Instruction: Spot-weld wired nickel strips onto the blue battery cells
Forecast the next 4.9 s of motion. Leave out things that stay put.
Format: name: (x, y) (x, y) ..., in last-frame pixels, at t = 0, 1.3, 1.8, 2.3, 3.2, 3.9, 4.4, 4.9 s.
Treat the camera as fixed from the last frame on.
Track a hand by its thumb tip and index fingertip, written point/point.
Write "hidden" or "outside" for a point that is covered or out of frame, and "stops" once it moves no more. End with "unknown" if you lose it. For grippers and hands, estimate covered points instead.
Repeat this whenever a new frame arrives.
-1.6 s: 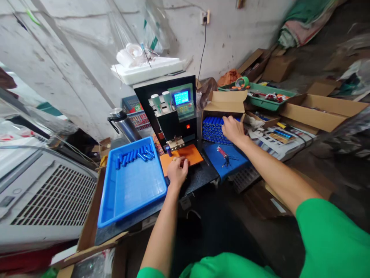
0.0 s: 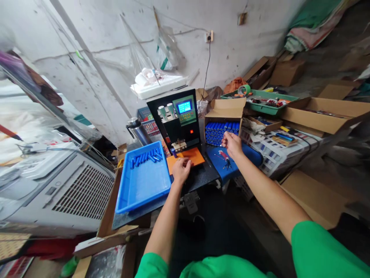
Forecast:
blue cylindrical battery cell: (174, 153) (174, 153) (177, 157) (183, 159) stops
wire lead with nickel strips: (224, 141) (198, 168) (206, 166) (196, 158) (186, 155) (186, 154) (187, 155) (189, 155)
left hand: (190, 161)/(189, 160) (196, 168)/(194, 171) (182, 157)/(182, 156) (187, 159)/(187, 158) stops
right hand: (224, 130)/(226, 137) (197, 167)/(199, 169) (204, 165)/(206, 168) (196, 156)/(198, 158) (185, 153)/(186, 155) (185, 153)/(186, 155) (186, 154)/(186, 156) (188, 149)/(192, 155)

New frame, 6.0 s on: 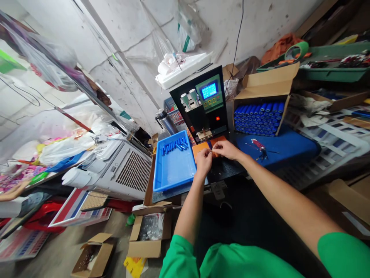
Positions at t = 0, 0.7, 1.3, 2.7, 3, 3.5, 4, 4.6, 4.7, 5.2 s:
blue cylindrical battery cell: (210, 146) (210, 145) (206, 146) (208, 145) (208, 146) (208, 146) (208, 146) (210, 148) (216, 145) (249, 111)
wire lead with nickel strips: (213, 151) (216, 146) (216, 142) (211, 141) (211, 142) (210, 142) (210, 141) (211, 146) (213, 145) hidden
left hand: (211, 152)/(212, 154) (214, 152)/(215, 145) (211, 145)/(210, 146) (211, 145)/(212, 144) (212, 145)/(212, 143) (211, 145)/(212, 142) (211, 146)/(211, 143) (213, 147)/(212, 146) stops
right hand: (211, 151)/(214, 150) (217, 142)/(219, 145) (217, 139)/(221, 143) (209, 139)/(212, 142) (210, 139)/(212, 143) (209, 140)/(212, 143) (207, 139)/(212, 142) (211, 144)/(212, 147) (211, 145)/(213, 149) (244, 115)/(244, 108)

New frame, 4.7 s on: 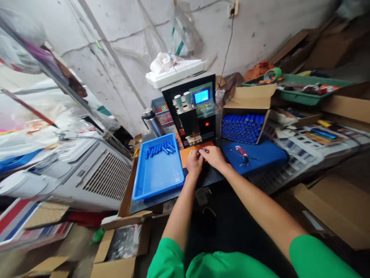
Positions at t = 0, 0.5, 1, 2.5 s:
blue cylindrical battery cell: (205, 151) (236, 121) hidden hidden
right hand: (200, 151)/(202, 155) (232, 124)/(232, 118) (243, 117)/(242, 118) (243, 117)/(241, 112)

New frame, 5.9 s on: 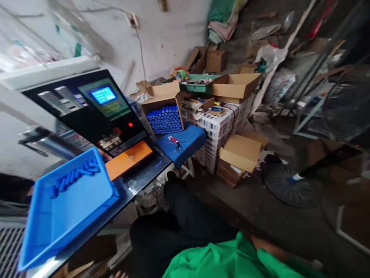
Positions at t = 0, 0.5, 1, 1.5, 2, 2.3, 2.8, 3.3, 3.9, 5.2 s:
wire lead with nickel strips: hidden hidden hidden (169, 145) (165, 138) (165, 129) (163, 147) (154, 166) (156, 174) (157, 181)

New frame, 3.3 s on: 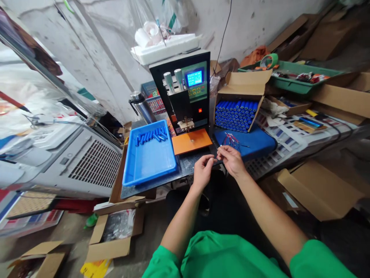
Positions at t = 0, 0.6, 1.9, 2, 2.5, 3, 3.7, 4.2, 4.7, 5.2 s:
blue cylindrical battery cell: hidden hidden hidden hidden hidden hidden (155, 141) (187, 140) stops
wire lead with nickel strips: (218, 155) (215, 162) (212, 168) (212, 169) (203, 170) (212, 160) (216, 170) (212, 155) (197, 134) (191, 134)
left hand: (215, 157)/(215, 156) (213, 168)/(212, 166) (212, 175)/(212, 172) (212, 175)/(212, 173) (204, 171)/(206, 175) (173, 160)/(174, 159) (158, 136)/(156, 139) (192, 141)/(192, 143) unknown
right hand: (219, 149)/(219, 150) (215, 156)/(216, 157) (215, 160)/(217, 164) (214, 160)/(215, 165) (204, 170)/(205, 172) (212, 158)/(213, 160) (215, 169)/(215, 171) (212, 151)/(213, 154) (196, 131)/(198, 134) (190, 132)/(191, 135)

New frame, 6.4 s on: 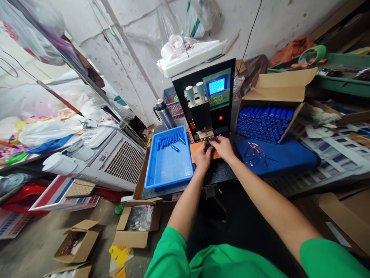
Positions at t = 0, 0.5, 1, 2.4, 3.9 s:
wire lead with nickel strips: (210, 141) (212, 141) (211, 151) (212, 152) (218, 141)
left hand: (211, 146)/(210, 143) (211, 146)/(211, 144) (211, 147)/(211, 146) (210, 152)/(211, 154) (211, 146)/(211, 147)
right hand: (209, 140)/(210, 142) (212, 142)/(213, 145) (210, 152)/(214, 156) (211, 150)/(213, 151) (218, 137)/(220, 143)

